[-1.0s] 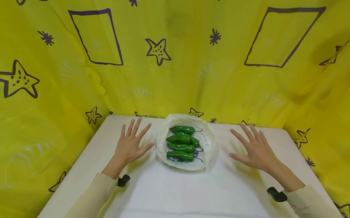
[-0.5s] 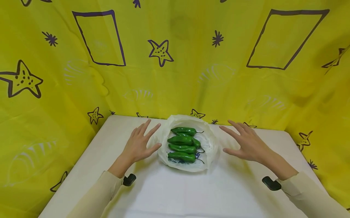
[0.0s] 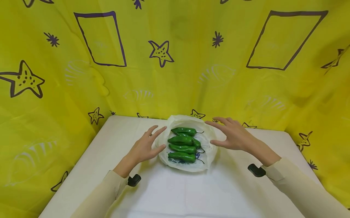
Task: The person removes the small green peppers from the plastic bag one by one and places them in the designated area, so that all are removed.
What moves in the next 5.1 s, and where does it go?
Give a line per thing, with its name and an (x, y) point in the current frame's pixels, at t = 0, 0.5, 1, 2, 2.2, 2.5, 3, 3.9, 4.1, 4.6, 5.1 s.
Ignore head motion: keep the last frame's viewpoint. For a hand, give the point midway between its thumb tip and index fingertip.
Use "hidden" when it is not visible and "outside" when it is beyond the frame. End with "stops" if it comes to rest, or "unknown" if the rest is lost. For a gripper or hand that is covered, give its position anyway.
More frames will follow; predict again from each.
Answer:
small green pepper: (181, 140) (181, 140) (181, 140) (179, 140) (179, 140) (179, 140) (179, 140) (181, 136) (182, 134) (184, 130) (188, 125)
right hand: (211, 133) (197, 130) (188, 132) (182, 139) (182, 139) (182, 140) (182, 141) (184, 137) (185, 135) (188, 132) (192, 127)

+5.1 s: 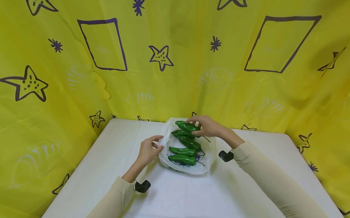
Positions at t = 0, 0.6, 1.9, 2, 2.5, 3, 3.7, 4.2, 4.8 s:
small green pepper: (188, 128) (196, 123) (223, 123) (224, 124) (229, 127) (233, 131) (235, 134) (236, 136) (234, 140)
right hand: (192, 129) (200, 124) (227, 124) (228, 125) (233, 128) (237, 131) (239, 133) (240, 136) (237, 139)

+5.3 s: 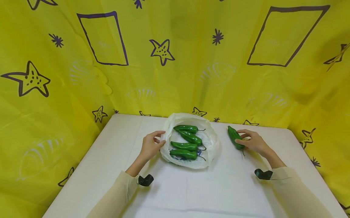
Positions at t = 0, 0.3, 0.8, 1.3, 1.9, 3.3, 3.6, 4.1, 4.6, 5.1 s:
right hand: (238, 137) (238, 137) (238, 137) (238, 137) (239, 136) (242, 132) (242, 131) (238, 128) (230, 125) (219, 124)

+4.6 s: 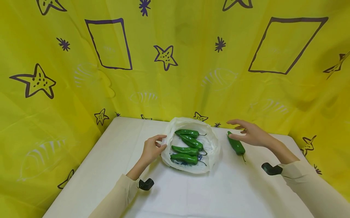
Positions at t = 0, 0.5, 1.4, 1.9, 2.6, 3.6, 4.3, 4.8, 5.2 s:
small green pepper: (191, 142) (191, 142) (191, 142) (191, 142) (190, 142) (190, 142) (188, 137) (188, 133) (190, 131)
right hand: (231, 130) (221, 129) (199, 135) (194, 138) (192, 142) (190, 141) (189, 136) (189, 133) (190, 131)

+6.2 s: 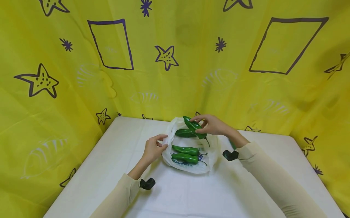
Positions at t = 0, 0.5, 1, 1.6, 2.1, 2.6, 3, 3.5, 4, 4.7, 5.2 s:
small green pepper: (195, 127) (199, 127) (209, 127) (225, 128) (237, 131) (246, 134) (250, 136) (251, 139) (251, 142) (249, 145) (249, 146)
right hand: (196, 127) (201, 127) (210, 127) (227, 128) (239, 131) (248, 133) (252, 135) (254, 137) (253, 140) (251, 143) (250, 144)

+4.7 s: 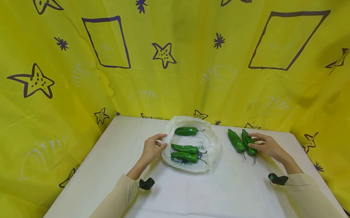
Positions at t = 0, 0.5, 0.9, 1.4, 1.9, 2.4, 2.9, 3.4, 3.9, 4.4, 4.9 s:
right hand: (251, 141) (250, 141) (250, 141) (250, 141) (250, 141) (252, 143) (254, 141) (247, 132) (239, 126) (231, 123) (221, 123)

